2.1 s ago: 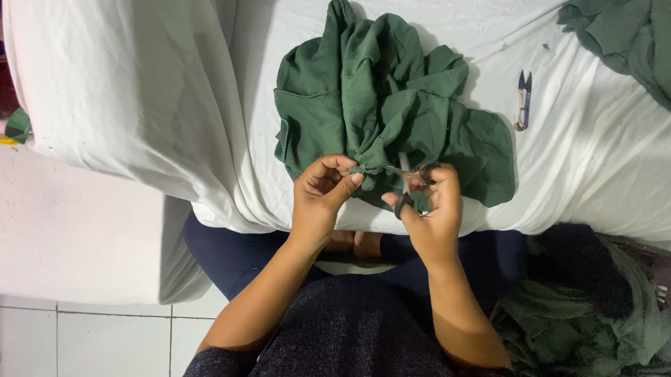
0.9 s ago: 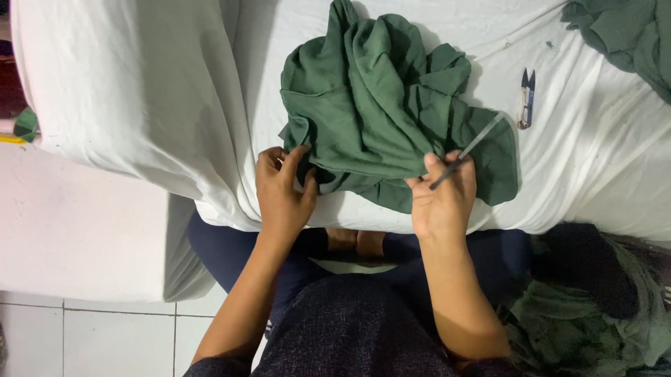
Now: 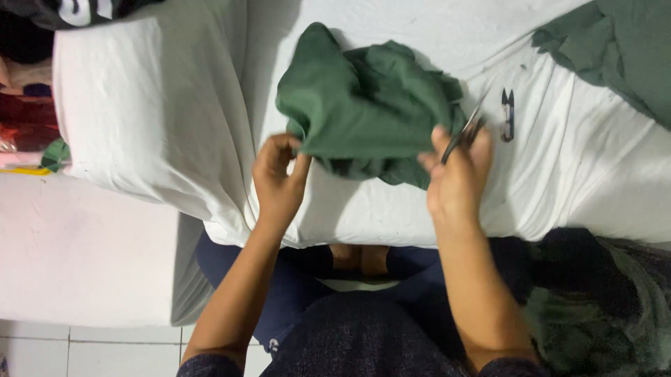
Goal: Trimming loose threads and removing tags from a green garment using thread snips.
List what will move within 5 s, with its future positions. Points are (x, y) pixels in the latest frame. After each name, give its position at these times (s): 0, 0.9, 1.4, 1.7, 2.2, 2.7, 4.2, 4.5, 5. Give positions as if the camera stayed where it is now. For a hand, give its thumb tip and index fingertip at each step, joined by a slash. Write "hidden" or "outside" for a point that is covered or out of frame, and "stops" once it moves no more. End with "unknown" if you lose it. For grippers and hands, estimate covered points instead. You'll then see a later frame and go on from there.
green garment: (367, 110) (373, 125) (380, 129) (380, 131) (377, 132) (383, 131) (378, 122) (371, 117) (370, 117)
black-handled scissors: (465, 130) (449, 194) (432, 203) (440, 202) (461, 196) (469, 203) (435, 169) (406, 192) (384, 212)
left hand: (306, 148)/(299, 146) (317, 186)/(295, 177) (390, 204)/(390, 204) (371, 205)/(372, 208) (326, 190)/(327, 183) (347, 192)/(348, 184) (355, 188)/(355, 188) (358, 192)/(353, 185) (352, 186)/(349, 184)
right hand: (436, 125)/(467, 122) (422, 197)/(440, 195) (402, 203)/(424, 201) (411, 201)/(431, 200) (433, 194)/(445, 196) (444, 194)/(458, 191) (403, 170)/(427, 165) (386, 200)/(415, 192) (392, 228)/(410, 219)

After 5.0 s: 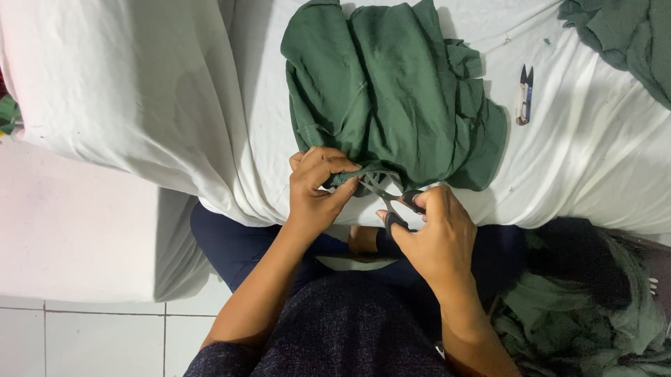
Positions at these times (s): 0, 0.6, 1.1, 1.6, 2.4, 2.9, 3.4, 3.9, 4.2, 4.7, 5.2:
green garment: (386, 92) (385, 93) (392, 94) (390, 95) (391, 98) (391, 97) (390, 98) (389, 102) (389, 100) (390, 103) (394, 105)
black-handled scissors: (390, 199) (392, 198) (448, 182) (415, 170) (408, 172) (383, 195) (415, 190) (399, 178) (398, 180) (437, 185) (440, 198)
left hand: (359, 170)/(357, 168) (359, 172)/(358, 171) (363, 177)/(357, 172) (357, 177)/(345, 163) (348, 166)/(353, 182) (345, 163)/(349, 181) (347, 167)/(352, 179) (332, 192)/(329, 185) (344, 189)/(345, 188) (303, 173)/(305, 168) (328, 170)/(335, 169)
right hand: (397, 216)/(419, 209) (409, 210)/(418, 208) (411, 189)/(449, 176) (393, 172)/(423, 161) (388, 174)/(415, 168) (374, 202)/(407, 199) (387, 187)/(419, 182) (378, 181)/(402, 171) (377, 183)/(403, 174) (409, 179)/(438, 175) (412, 192)/(438, 188)

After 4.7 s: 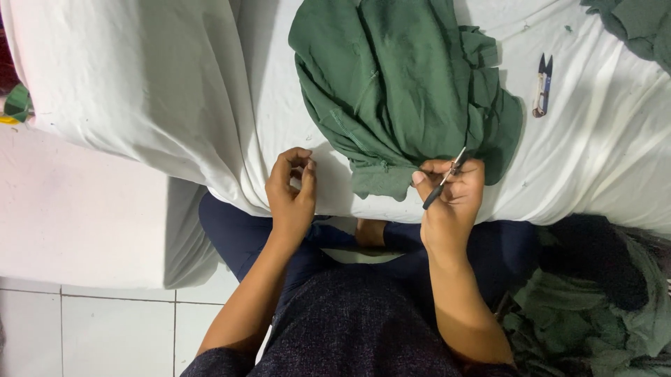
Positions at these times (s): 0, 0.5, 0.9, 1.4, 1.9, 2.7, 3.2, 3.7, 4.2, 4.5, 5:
green garment: (398, 92) (403, 94) (399, 97) (396, 100) (394, 97) (394, 98) (407, 96) (405, 101) (415, 100) stops
black-handled scissors: (446, 177) (449, 191) (436, 184) (388, 64) (465, 199) (537, 138) (415, 175) (555, 172) (564, 159) (540, 158) (523, 176)
left hand: (308, 163)/(311, 158) (334, 161)/(341, 159) (298, 175)/(310, 165) (334, 146)/(328, 116) (269, 137)/(268, 126) (263, 122)/(235, 115) (302, 144)/(292, 108) (301, 133)/(301, 128) (332, 141)/(332, 151) (338, 140)/(337, 126) (428, 173)/(425, 163)
right hand: (416, 171)/(447, 167) (419, 184)/(447, 181) (415, 176)/(444, 170) (380, 77)/(405, 55) (430, 203)/(457, 187) (504, 122)/(549, 129) (372, 175)/(420, 156) (497, 163)/(533, 158) (516, 156)/(541, 159) (493, 155)/(518, 156) (474, 170)/(502, 169)

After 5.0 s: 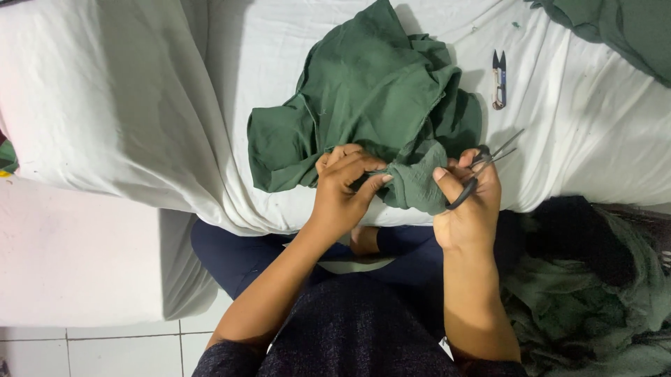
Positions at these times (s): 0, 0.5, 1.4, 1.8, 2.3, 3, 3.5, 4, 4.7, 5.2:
black-handled scissors: (482, 167) (462, 179) (406, 198) (407, 198) (403, 200) (433, 193) (385, 193) (414, 207) (422, 174) (435, 171)
left hand: (391, 174)/(386, 165) (369, 174)/(369, 162) (371, 184)/(371, 165) (366, 180)/(370, 164) (367, 180)/(369, 163) (357, 174)/(357, 160) (356, 156)/(349, 151) (347, 150)/(337, 145) (367, 180)/(360, 173) (361, 179)/(354, 171)
right hand: (437, 167)/(463, 162) (419, 182)/(468, 143) (394, 205)/(422, 209) (398, 207)/(424, 210) (405, 209)/(424, 213) (411, 208)/(423, 200) (374, 183)/(391, 182) (386, 214)/(402, 203) (391, 170)/(422, 165) (395, 165)/(438, 160)

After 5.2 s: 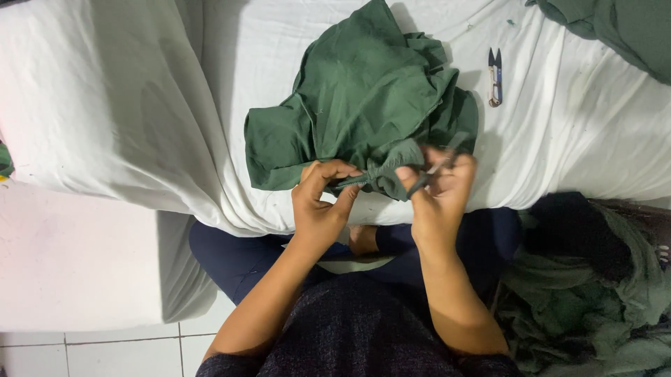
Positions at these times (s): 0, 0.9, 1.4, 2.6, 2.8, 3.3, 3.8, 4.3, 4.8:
green garment: (365, 105) (365, 117) (365, 114) (370, 121) (370, 124) (372, 126) (367, 125) (372, 121) (359, 118)
black-handled scissors: (435, 170) (488, 156) (393, 198) (419, 176) (420, 178) (423, 177) (426, 182) (318, 107) (395, 208)
left hand: (361, 179)/(354, 171) (340, 189)/(325, 175) (319, 196)/(320, 182) (260, 187)/(255, 171) (272, 159)/(239, 132) (281, 178)/(252, 151) (265, 179)/(242, 166) (271, 187)/(249, 174) (262, 180)/(242, 167)
right hand: (395, 165)/(438, 159) (462, 159)/(490, 163) (370, 194)/(391, 183) (407, 184)/(432, 172) (406, 187)/(433, 174) (409, 185)/(435, 175) (418, 183)/(444, 180) (329, 118)/(336, 99) (376, 232)/(383, 207)

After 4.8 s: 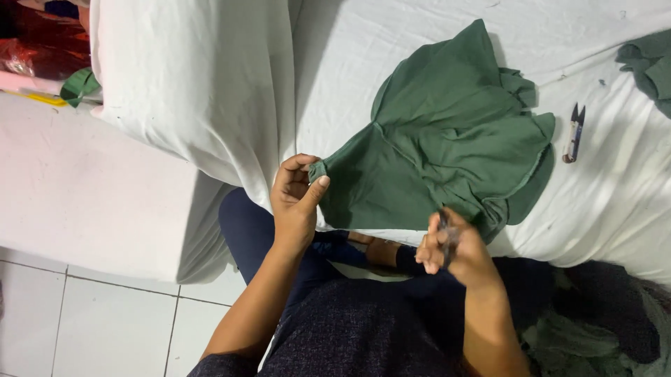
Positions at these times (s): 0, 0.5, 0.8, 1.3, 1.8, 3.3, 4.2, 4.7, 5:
green garment: (442, 141) (458, 143) (461, 145) (462, 145) (463, 143) (460, 144) (462, 145) (461, 139) (457, 139)
black-handled scissors: (446, 237) (407, 205) (395, 206) (385, 202) (411, 203) (393, 214) (412, 210) (439, 193) (477, 185)
left hand: (326, 176)/(310, 158) (357, 190)/(345, 179) (361, 184)/(350, 177) (369, 192)/(359, 186) (362, 192)/(357, 190) (368, 198)/(357, 190) (365, 202)/(370, 216) (394, 219)/(398, 215) (375, 223)/(377, 202)
right hand: (421, 255)/(432, 232) (385, 206)/(414, 200) (381, 212)/(413, 212) (386, 216)/(403, 215) (387, 210)/(413, 213) (378, 225)/(407, 222) (392, 224)/(405, 221) (408, 200)/(429, 191) (444, 193)/(456, 188)

